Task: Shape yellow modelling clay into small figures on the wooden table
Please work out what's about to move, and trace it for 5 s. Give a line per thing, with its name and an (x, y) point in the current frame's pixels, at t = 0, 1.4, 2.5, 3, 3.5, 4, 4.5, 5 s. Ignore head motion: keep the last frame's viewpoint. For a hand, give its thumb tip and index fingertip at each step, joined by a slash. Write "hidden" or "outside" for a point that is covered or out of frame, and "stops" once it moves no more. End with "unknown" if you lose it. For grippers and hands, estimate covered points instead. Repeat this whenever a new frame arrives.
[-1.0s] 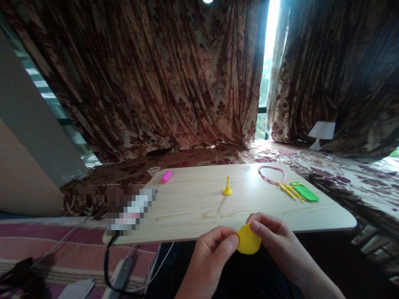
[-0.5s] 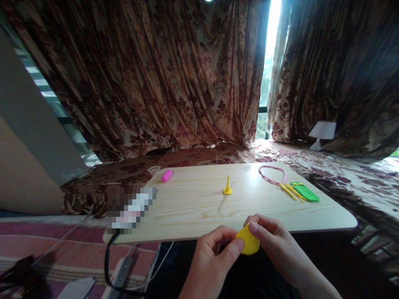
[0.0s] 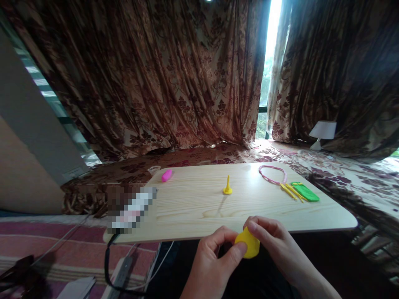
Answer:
flattened yellow clay disc: (248, 243) (241, 234) (250, 236) (246, 239) (243, 238) (239, 230) (245, 225) (242, 231)
left hand: (244, 243)/(246, 249) (242, 234)/(248, 229) (240, 236)/(245, 248) (240, 233)/(245, 233) (244, 237)/(251, 229) (230, 226)/(235, 220) (237, 234)/(232, 229) (236, 230)/(233, 222)
right hand: (249, 223)/(252, 241) (249, 222)/(239, 214) (255, 221)/(244, 214) (250, 224)/(239, 216) (246, 226)/(237, 216) (249, 228)/(243, 205) (251, 221)/(243, 211) (244, 227)/(240, 220)

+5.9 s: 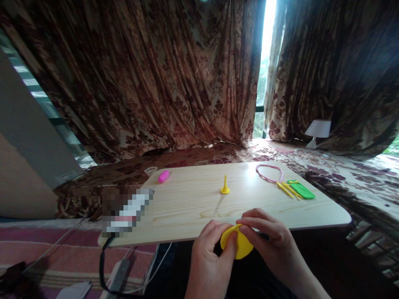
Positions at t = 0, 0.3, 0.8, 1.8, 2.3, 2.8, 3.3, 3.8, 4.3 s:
left hand: (237, 232)/(243, 230) (238, 235)/(240, 228) (238, 241)/(242, 230) (236, 243)/(242, 237) (232, 244)/(239, 238) (231, 243)/(236, 238) (236, 240)/(240, 236) (236, 242)/(240, 241) (237, 237)/(240, 231)
right hand: (243, 229)/(234, 221) (243, 231)/(233, 224) (241, 232)/(232, 230) (239, 238)/(230, 236) (241, 238)/(231, 238) (245, 236)/(237, 236) (241, 236)/(236, 238) (242, 238)/(239, 246) (243, 235)/(237, 232)

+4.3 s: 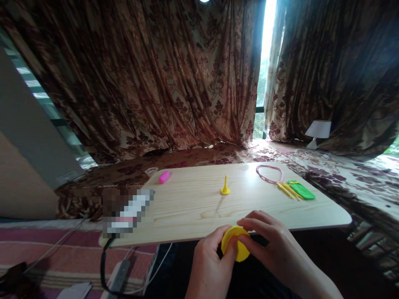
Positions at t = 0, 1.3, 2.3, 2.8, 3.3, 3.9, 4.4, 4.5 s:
flattened yellow clay disc: (236, 243) (239, 246) (239, 244) (240, 252) (240, 251) stops
left hand: (237, 238)/(239, 231) (237, 244)/(244, 240) (238, 240)/(240, 230) (239, 242)/(248, 236) (241, 244)/(248, 237) (236, 239)/(247, 231) (240, 240)/(246, 229) (237, 238)/(245, 228)
right hand: (242, 236)/(236, 232) (244, 235)/(238, 233) (243, 236)/(234, 234) (242, 241)/(238, 245) (242, 241)/(236, 249) (244, 238)/(232, 237) (244, 240)/(233, 239) (244, 241)/(234, 233)

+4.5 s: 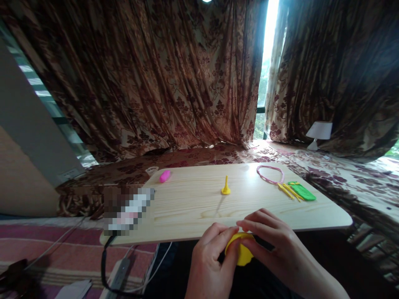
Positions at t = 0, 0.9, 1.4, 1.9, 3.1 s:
left hand: (238, 238)/(246, 228) (234, 238)/(239, 231) (234, 239)/(237, 231) (236, 243)/(242, 237) (237, 242)/(244, 244)
right hand: (245, 241)/(235, 233) (245, 238)/(238, 238) (246, 235)/(237, 236) (246, 242)/(233, 239) (242, 243)/(233, 241)

